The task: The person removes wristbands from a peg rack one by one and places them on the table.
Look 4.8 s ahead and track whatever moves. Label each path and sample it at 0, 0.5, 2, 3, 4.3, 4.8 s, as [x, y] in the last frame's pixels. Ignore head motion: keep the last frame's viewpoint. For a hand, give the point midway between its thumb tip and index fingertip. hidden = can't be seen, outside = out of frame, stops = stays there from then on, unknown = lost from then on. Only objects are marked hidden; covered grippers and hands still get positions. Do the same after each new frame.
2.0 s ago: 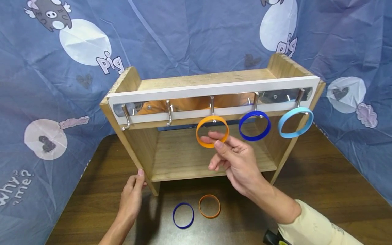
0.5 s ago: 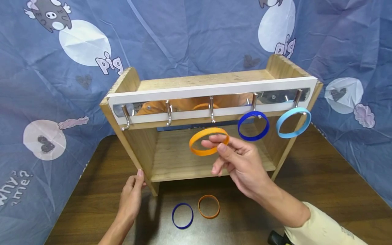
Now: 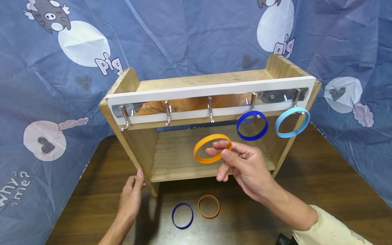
orange wristband: [213, 148] [211, 163] [216, 187] [220, 200] [233, 200] [235, 199]
right hand: [215, 148] [213, 160] [216, 183] [219, 193] [232, 195] [234, 195]

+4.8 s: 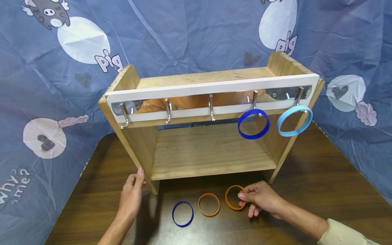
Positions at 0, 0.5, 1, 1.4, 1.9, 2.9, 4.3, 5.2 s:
right hand: [235, 194] [233, 193] [235, 191] [239, 189] [247, 188] [249, 178] [252, 150] [251, 135]

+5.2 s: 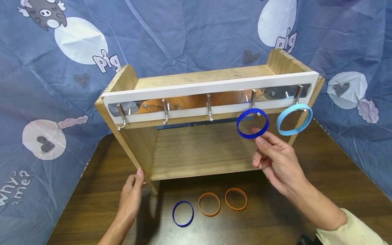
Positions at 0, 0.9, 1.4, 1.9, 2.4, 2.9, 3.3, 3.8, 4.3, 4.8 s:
dark blue wristband: [252, 124] [253, 126] [253, 129] [246, 145] [248, 155] [250, 161] [251, 165] [251, 172] [253, 175] [253, 180]
right hand: [250, 134] [251, 132] [252, 132] [250, 145] [251, 153] [254, 158] [254, 163] [255, 168] [257, 170] [255, 175]

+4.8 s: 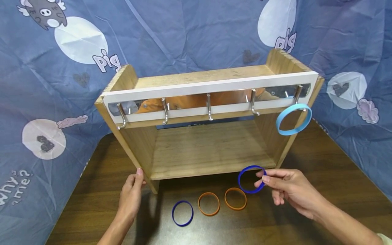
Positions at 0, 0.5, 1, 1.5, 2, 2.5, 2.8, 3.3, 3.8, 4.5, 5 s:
dark blue wristband: [252, 180] [253, 186] [256, 187] [260, 190] [264, 193] stops
right hand: [255, 175] [255, 180] [259, 183] [261, 185] [264, 188] [265, 191] [265, 189] [266, 182] [265, 175] [271, 161] [279, 150]

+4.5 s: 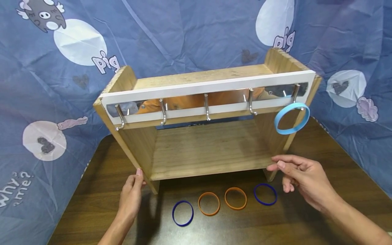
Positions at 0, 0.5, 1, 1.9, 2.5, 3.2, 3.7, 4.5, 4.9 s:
light blue wristband: [292, 118] [292, 118] [292, 118] [293, 120] [298, 117] [297, 130] [284, 151] [273, 182] [279, 183]
right hand: [270, 160] [278, 149] [284, 138] [290, 128] [296, 121] [294, 132] [288, 151] [277, 173] [283, 175]

